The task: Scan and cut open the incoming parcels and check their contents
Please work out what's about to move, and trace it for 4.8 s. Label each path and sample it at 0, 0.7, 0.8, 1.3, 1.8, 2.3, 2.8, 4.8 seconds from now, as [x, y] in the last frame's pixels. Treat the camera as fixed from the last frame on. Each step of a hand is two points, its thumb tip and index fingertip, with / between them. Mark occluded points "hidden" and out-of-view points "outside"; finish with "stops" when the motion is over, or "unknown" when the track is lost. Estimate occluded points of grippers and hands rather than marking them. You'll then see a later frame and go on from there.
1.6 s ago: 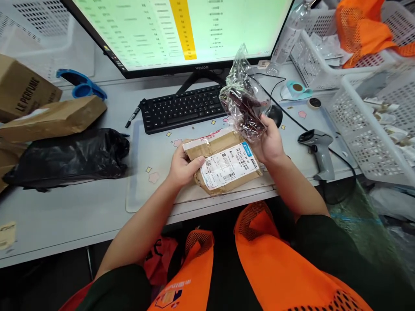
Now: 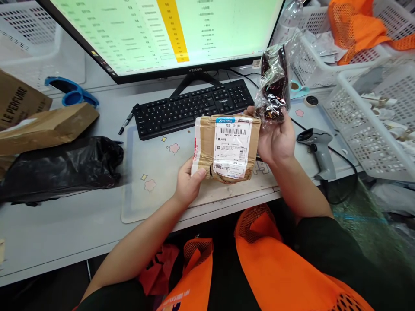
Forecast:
small cardboard parcel with shipping label: [226, 148] [229, 149] [228, 149] [227, 151] [229, 154] [220, 155] [218, 154] hidden
dark hair claw clip in clear plastic bag: [274, 82] [273, 85] [272, 85] [270, 88] [263, 92] [258, 95] [255, 93] [146, 282]
left hand: [205, 169]/[208, 159] [217, 173]/[217, 166] [217, 172]/[218, 167] [216, 172]/[219, 165] [210, 168]/[221, 172] [220, 171]/[220, 163] [216, 168]/[216, 159] outside
right hand: [285, 104]/[260, 108] [286, 102]/[260, 105] [285, 103]/[261, 107] [283, 103]/[259, 111] [276, 108]/[252, 113] [272, 113]/[245, 111] [268, 113]/[247, 114] [155, 302]/[163, 263]

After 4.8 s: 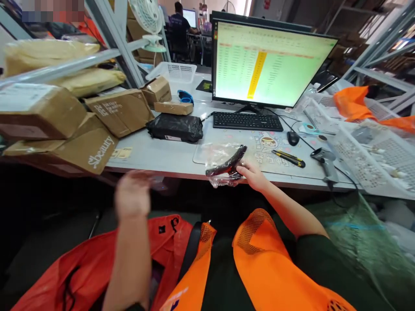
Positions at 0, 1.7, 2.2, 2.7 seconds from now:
small cardboard parcel with shipping label: hidden outside outside [18, 223]
dark hair claw clip in clear plastic bag: [226, 166] [221, 172] [93, 241] outside
left hand: [140, 170]/[156, 166] [219, 182]/[215, 174] [113, 246]/[109, 231] outside
right hand: [235, 166]/[230, 167] [237, 179]/[225, 180] [178, 190]/[178, 191] [35, 224]/[76, 191]

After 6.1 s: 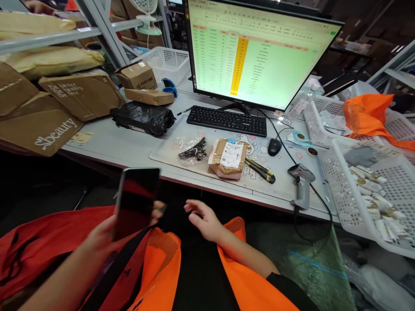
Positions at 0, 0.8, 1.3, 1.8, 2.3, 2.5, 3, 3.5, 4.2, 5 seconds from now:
black smartphone: [136, 203] [206, 194] [208, 194] [211, 193] [213, 180] [213, 181] [212, 183] [208, 182] [218, 203] [242, 152]
left hand: [118, 206]/[148, 200] [196, 216]/[206, 194] [197, 210]/[208, 193] [199, 202]/[212, 190] [201, 188]/[215, 175] [202, 189]/[216, 176] [204, 196]/[213, 180] [193, 180]/[217, 185] [222, 228]/[229, 187] [203, 173]/[207, 118]
right hand: [186, 216]/[184, 201] [210, 199]/[219, 180] [216, 195]/[222, 180] [218, 194]/[224, 178] [213, 207]/[227, 177] [215, 206]/[228, 178] [214, 207]/[225, 181] [221, 204]/[233, 184] [249, 200]/[244, 193] [281, 146]/[276, 140]

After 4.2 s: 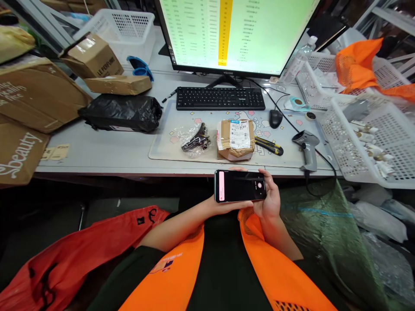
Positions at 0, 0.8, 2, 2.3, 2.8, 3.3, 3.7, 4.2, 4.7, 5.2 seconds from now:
small cardboard parcel with shipping label: [235, 139] [235, 139] [235, 139] [235, 139] [235, 139] [233, 135] [245, 127] [233, 137] [243, 132] [243, 132]
black smartphone: [240, 186] [260, 130] [272, 115] [270, 114] [269, 115] [180, 133] [165, 92] [166, 94] [171, 96] [179, 104]
left hand: [252, 207]/[247, 169] [227, 161]/[219, 98] [244, 149]/[225, 51] [240, 157]/[225, 46] [244, 156]/[217, 40] [166, 124]/[176, 113] [158, 89]/[167, 80] [160, 92]/[167, 85] [166, 97]/[174, 91] [172, 101]/[181, 97]
right hand: [269, 176]/[261, 170] [308, 115]/[296, 109] [321, 105]/[321, 85] [316, 108]/[319, 86] [319, 103]/[316, 88] [242, 131]/[240, 127] [265, 113]/[261, 109] [247, 142]/[243, 123] [268, 114]/[276, 108] [267, 119]/[269, 112]

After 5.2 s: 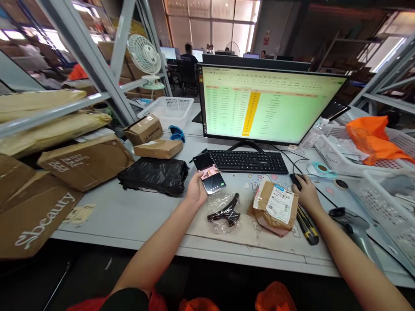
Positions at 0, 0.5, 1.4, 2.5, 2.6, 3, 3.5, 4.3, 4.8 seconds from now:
black smartphone: [209, 173] [210, 172] [209, 172] [210, 172] [210, 172] [211, 173] [210, 172] [203, 169] [197, 165]
left hand: [205, 171]/[212, 165] [205, 171]/[213, 167] [205, 171]/[212, 165] [206, 171]/[214, 165] [205, 171]/[214, 165] [206, 171]/[214, 165] [206, 171]/[214, 165] [197, 168]/[206, 160] [193, 166]/[198, 157]
right hand: [293, 183]/[294, 175] [295, 184]/[296, 176] [297, 185]/[298, 176] [296, 185]/[297, 176] [296, 185]/[299, 175] [297, 185]/[301, 175] [297, 185]/[300, 175] [301, 175]/[303, 167] [232, 170]/[229, 164]

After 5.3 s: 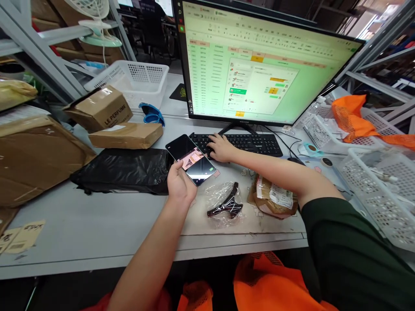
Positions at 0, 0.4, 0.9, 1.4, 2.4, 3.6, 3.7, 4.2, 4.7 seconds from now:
black smartphone: [191, 158] [192, 159] [191, 159] [192, 159] [192, 159] [194, 159] [195, 160] [196, 160] [200, 162]
black computer mouse: [295, 161] [295, 161] [295, 161] [295, 161] [295, 161] [295, 161] [295, 161] [295, 161] [302, 167]
right hand: [211, 153]/[207, 146] [214, 153]/[209, 146] [235, 155]/[229, 149] [230, 153]/[225, 148] [227, 152]/[226, 144] [226, 146]/[219, 142] [234, 148]/[227, 147] [248, 152]/[241, 143] [295, 173]/[287, 167]

